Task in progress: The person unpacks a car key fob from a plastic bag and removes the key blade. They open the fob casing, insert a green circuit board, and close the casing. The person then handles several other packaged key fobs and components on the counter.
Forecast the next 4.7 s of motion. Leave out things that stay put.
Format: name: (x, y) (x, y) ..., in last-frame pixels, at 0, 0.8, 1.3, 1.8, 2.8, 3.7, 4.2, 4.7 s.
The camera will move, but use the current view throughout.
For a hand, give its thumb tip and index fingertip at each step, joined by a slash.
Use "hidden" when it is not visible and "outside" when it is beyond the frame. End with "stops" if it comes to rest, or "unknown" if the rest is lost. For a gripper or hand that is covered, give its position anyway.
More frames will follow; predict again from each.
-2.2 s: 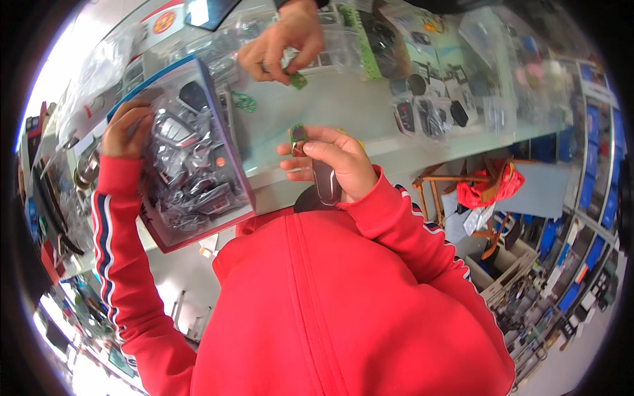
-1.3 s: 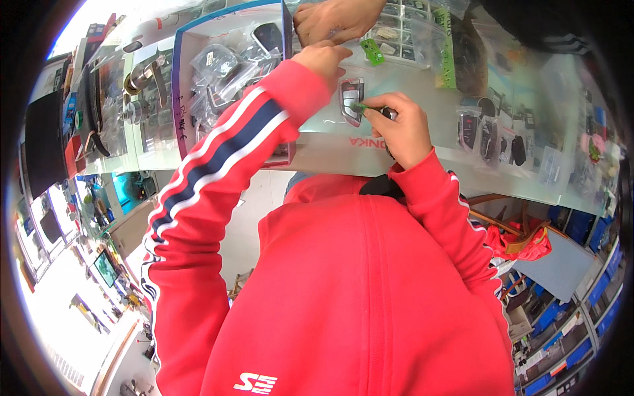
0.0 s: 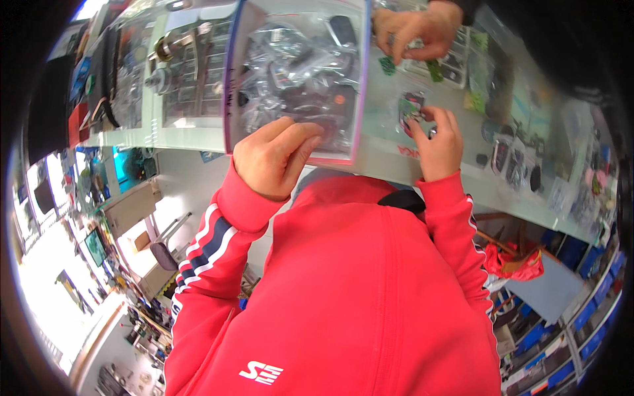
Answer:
small green circuit board: (413, 107) (413, 113) (410, 110) (425, 123) hidden (431, 121) stops
black car key fob with chrome trim: (432, 133) (433, 160) hidden hidden (409, 115) (405, 135) (415, 159) (423, 184)
bagged silver and black key fob: hidden hidden hidden hidden hidden hidden (304, 45) (411, 129)
left hand: (313, 142)/(317, 135) (286, 119)/(294, 111) (345, 159)/(358, 151) (385, 183)/(402, 174) (269, 61)/(272, 50) (306, 70)/(293, 60) (309, 47)/(305, 32) (367, 70)/(377, 53)
right hand: (415, 120)/(426, 113) (412, 144)/(430, 133) (401, 117)/(419, 114) (417, 129)/(433, 120) (405, 125)/(422, 106) (389, 136)/(405, 123) (414, 158)/(428, 144) (422, 144)/(419, 141)

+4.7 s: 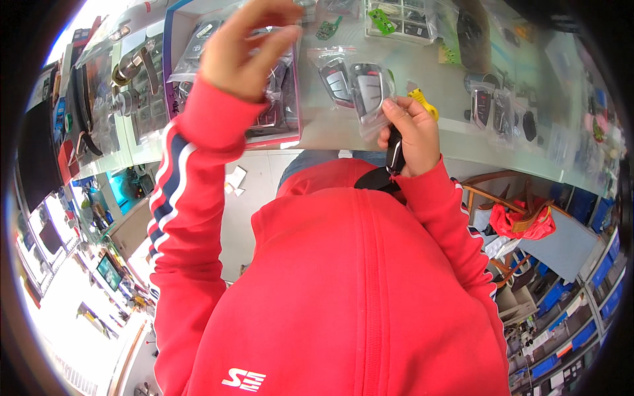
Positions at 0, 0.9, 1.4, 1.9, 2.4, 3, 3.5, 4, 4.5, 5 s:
black car key fob with chrome trim: (395, 148) (410, 135) (406, 136) (411, 134) (415, 134) (415, 130) (414, 129) (428, 161) (438, 192) (420, 171)
bagged silver and black key fob: (369, 91) (356, 84) stops
bagged silver key fob shell: (201, 42) (201, 42) (201, 42) (201, 42) (201, 42) (195, 23) (193, 57) (319, 143) (430, 135) (403, 100)
left hand: (291, 39)/(300, 19) (264, 108)/(257, 62) (271, 94)/(251, 62) (203, 90)/(213, 69) (239, 59)/(236, 34) (179, 23)/(183, 24) (185, 65)/(177, 63) (308, 123)/(315, 108) (362, 116)/(380, 90) (344, 135)/(361, 97)
right hand: (384, 104)/(383, 101) (387, 123)/(391, 115) (383, 125)/(383, 116) (388, 123)/(388, 114) (392, 121)/(391, 112) (393, 120)/(392, 111) (393, 119)/(391, 112) (347, 140)/(346, 117) (440, 151)/(440, 147) (425, 124)/(419, 125)

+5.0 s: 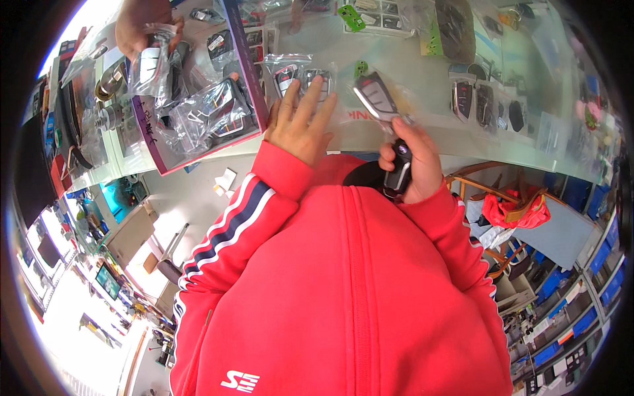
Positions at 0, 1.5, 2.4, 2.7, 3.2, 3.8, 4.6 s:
small green circuit board: (361, 69) (399, 78) (376, 99) (380, 101) (367, 95) stops
black car key fob with chrome trim: (398, 168) (427, 82) hidden hidden (424, 125) (426, 117) (396, 133)
bagged silver and black key fob with red accent: (286, 79) (286, 79) (286, 79) (286, 79) (272, 74) (227, 92) (165, 128)
bagged silver and black key fob: (316, 85) (316, 85) (316, 85) (316, 85) (309, 85) (321, 88) (180, 119)
bagged silver key fob shell: (375, 97) (348, 101) (347, 88) stops
left hand: (322, 136)/(334, 96) (349, 128)/(338, 103) (329, 154)/(336, 135) (331, 140)/(338, 115) (323, 104)/(310, 60) (328, 98)/(320, 74) (199, 125)/(183, 99)
right hand: (400, 120)/(395, 121) (391, 83)/(401, 73) (387, 99)/(384, 81) (387, 94)/(384, 76) (402, 114)/(403, 97) (403, 113)/(401, 86) (358, 120)/(343, 85)

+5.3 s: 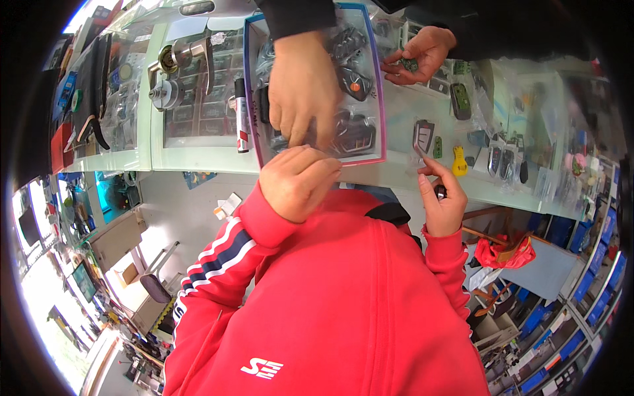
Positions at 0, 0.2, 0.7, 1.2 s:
black car key fob with chrome trim: (440, 192) (443, 195) (473, 198) (475, 190)
left hand: (331, 173)/(336, 165) (340, 173)/(346, 166) (397, 192)/(404, 186) (434, 210)/(438, 204)
right hand: (422, 178)/(427, 159) (426, 181)/(432, 163) (458, 187)/(458, 174) (463, 188)/(462, 184)

